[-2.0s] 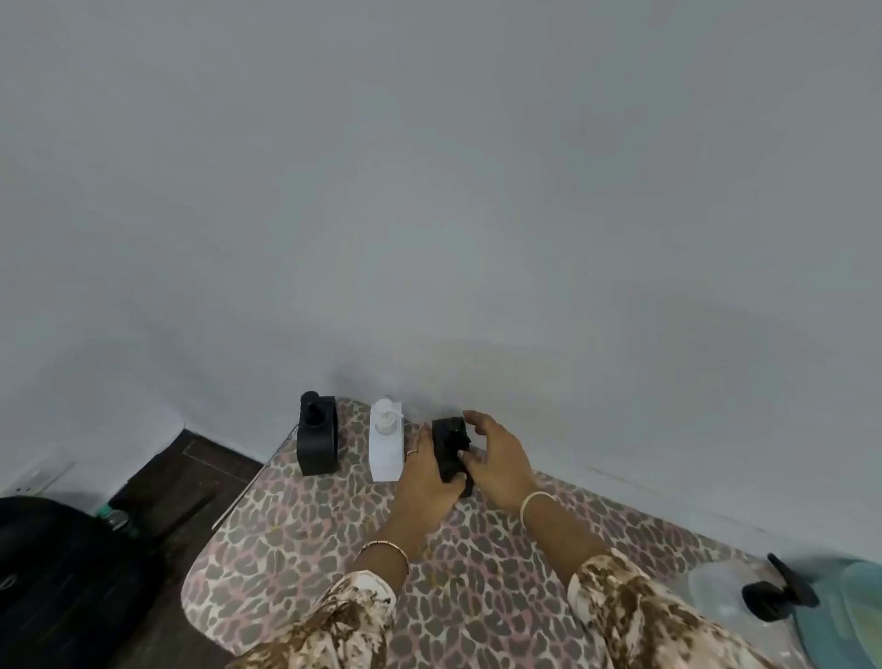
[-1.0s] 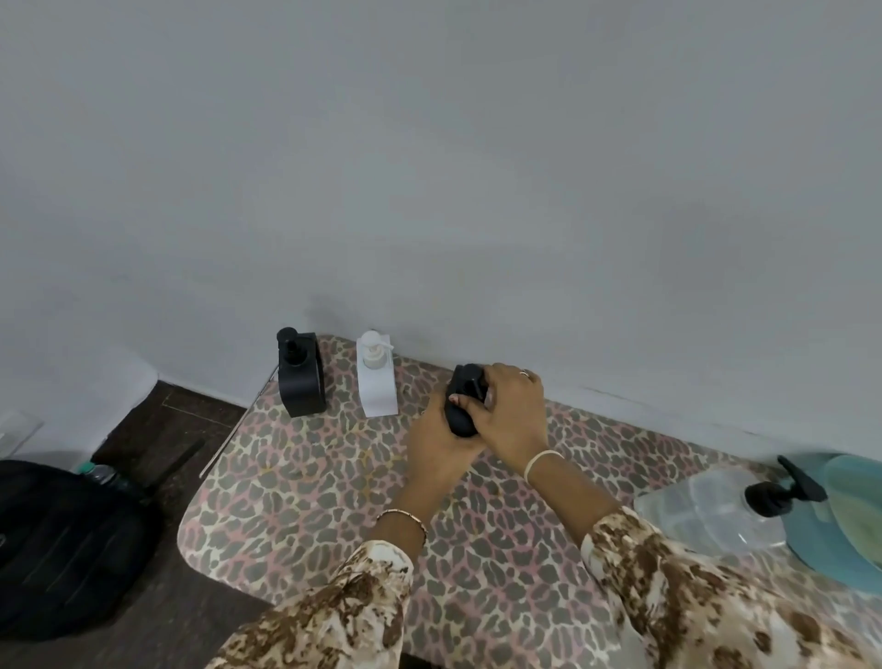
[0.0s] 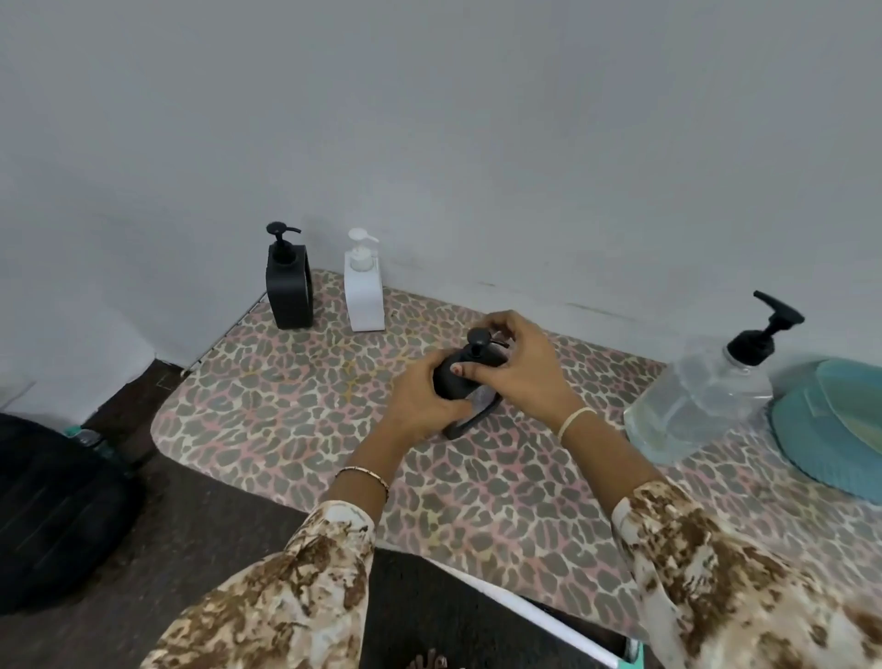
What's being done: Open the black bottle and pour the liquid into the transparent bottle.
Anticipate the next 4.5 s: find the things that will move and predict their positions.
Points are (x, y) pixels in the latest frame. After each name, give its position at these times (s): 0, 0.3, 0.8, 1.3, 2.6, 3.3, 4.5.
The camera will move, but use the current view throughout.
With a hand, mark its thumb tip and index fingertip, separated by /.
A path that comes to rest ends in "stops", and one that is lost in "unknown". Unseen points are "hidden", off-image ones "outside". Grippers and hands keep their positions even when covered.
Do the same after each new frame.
small black pump with short tube: (480, 349) (477, 346) (474, 345) (472, 349) (470, 347) (520, 319) (586, 441)
right hand: (456, 367)/(478, 330) (468, 367)/(491, 343) (466, 365)/(479, 335) (448, 366)/(470, 340) (457, 357)/(481, 333) (495, 324)/(503, 315) (574, 444)/(593, 430)

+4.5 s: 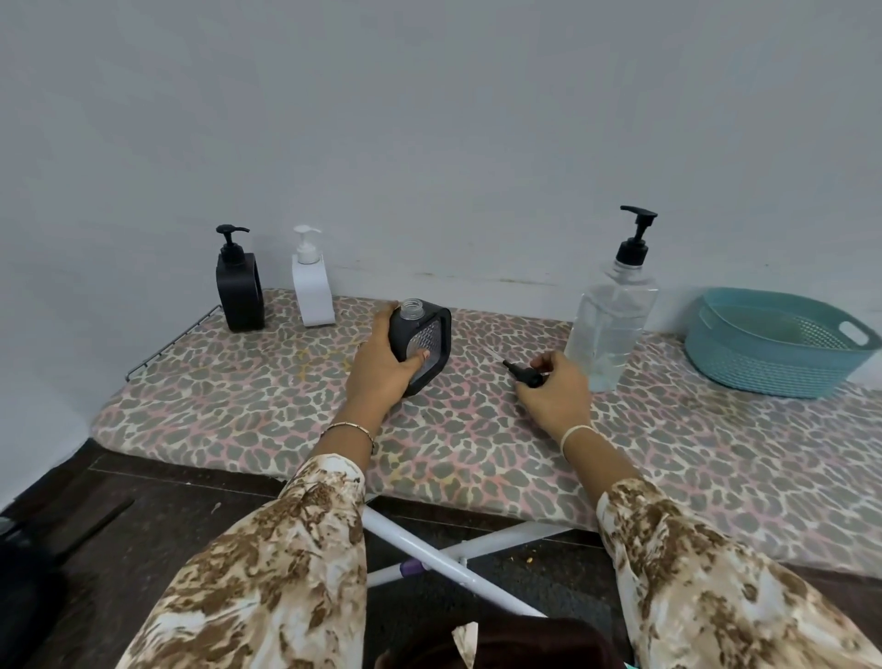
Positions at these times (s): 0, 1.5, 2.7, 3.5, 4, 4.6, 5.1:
large black pump with long tube: (634, 247) (632, 246) (628, 250) (630, 249) (632, 245) (741, 153) outside
left hand: (423, 351)/(395, 301) (652, 325)/(585, 278) (647, 330)/(592, 292) (660, 335)/(599, 303) (640, 334)/(595, 301) (649, 337)/(592, 289) (636, 305)/(604, 265)
right hand: (519, 383)/(533, 367) (602, 236)/(615, 252) (617, 264)/(632, 242) (599, 258)/(624, 244) (621, 261)/(627, 238) (716, 161)/(727, 146) outside

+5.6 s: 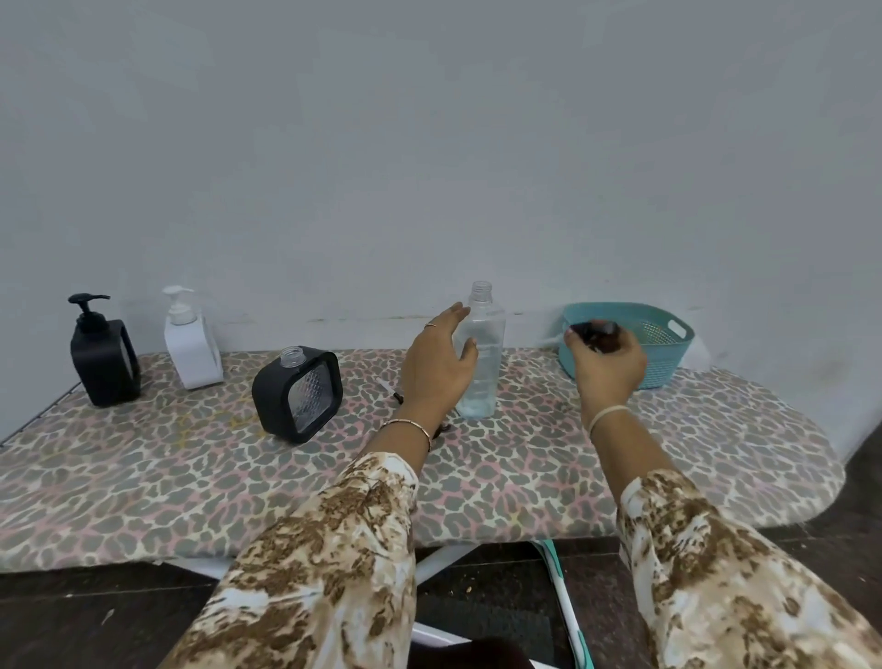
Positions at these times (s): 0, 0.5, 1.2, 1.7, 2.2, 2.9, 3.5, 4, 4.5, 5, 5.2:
black bottle with clear side panel: (298, 395) (298, 395) (298, 395) (309, 391) (305, 392) (304, 392) (282, 397) (261, 406) stops
tall transparent bottle: (480, 355) (480, 355) (475, 353) (475, 352) (473, 348) (466, 344) (369, 336) (329, 364) (326, 372) (322, 370) (320, 367)
large black pump with long tube: (594, 335) (552, 398) (543, 404) stops
left hand: (471, 337)/(466, 304) (467, 348)/(466, 306) (395, 335)/(376, 297) (321, 366)/(273, 336) (316, 392)/(279, 356) (313, 396)/(279, 353) (291, 402)/(256, 357) (272, 409)/(233, 366) stops
right hand: (566, 330)/(589, 325) (542, 398)/(560, 395) (454, 361)/(499, 320) (447, 345)/(492, 325) (443, 344)/(489, 328) (445, 340)/(473, 331) (351, 338)/(370, 311) (331, 384)/(336, 348) (339, 390)/(331, 356) stops

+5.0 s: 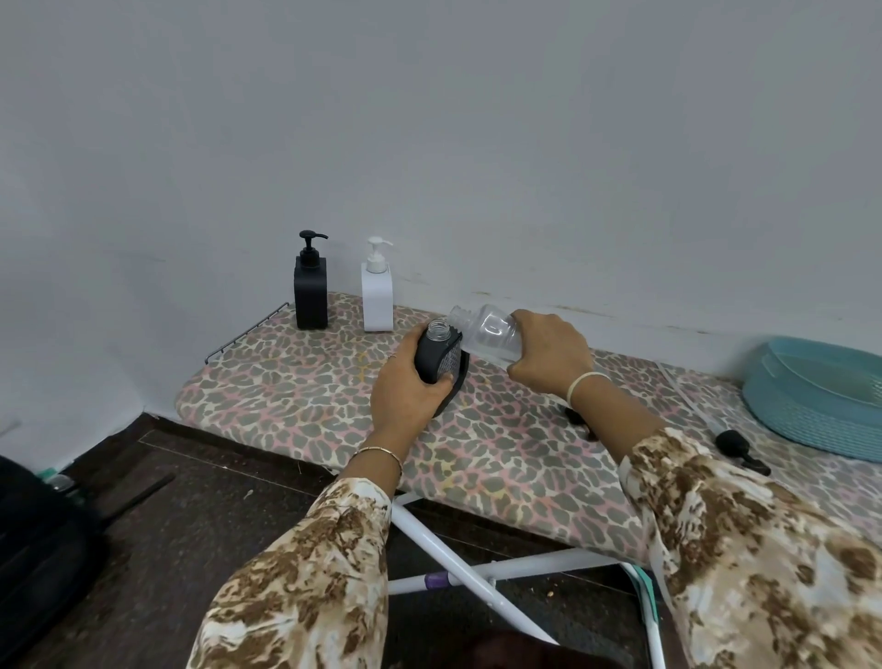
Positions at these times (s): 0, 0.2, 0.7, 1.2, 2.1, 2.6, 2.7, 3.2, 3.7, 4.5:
left hand: (452, 375)/(426, 324) (451, 375)/(425, 325) (452, 374)/(427, 325) (451, 376)/(429, 326) (452, 376)/(427, 325) (449, 381)/(426, 323) (452, 384)/(427, 324) (448, 401)/(425, 324) stops
right hand: (518, 363)/(512, 331) (518, 362)/(512, 333) (524, 357)/(514, 330) (527, 353)/(514, 327) stops

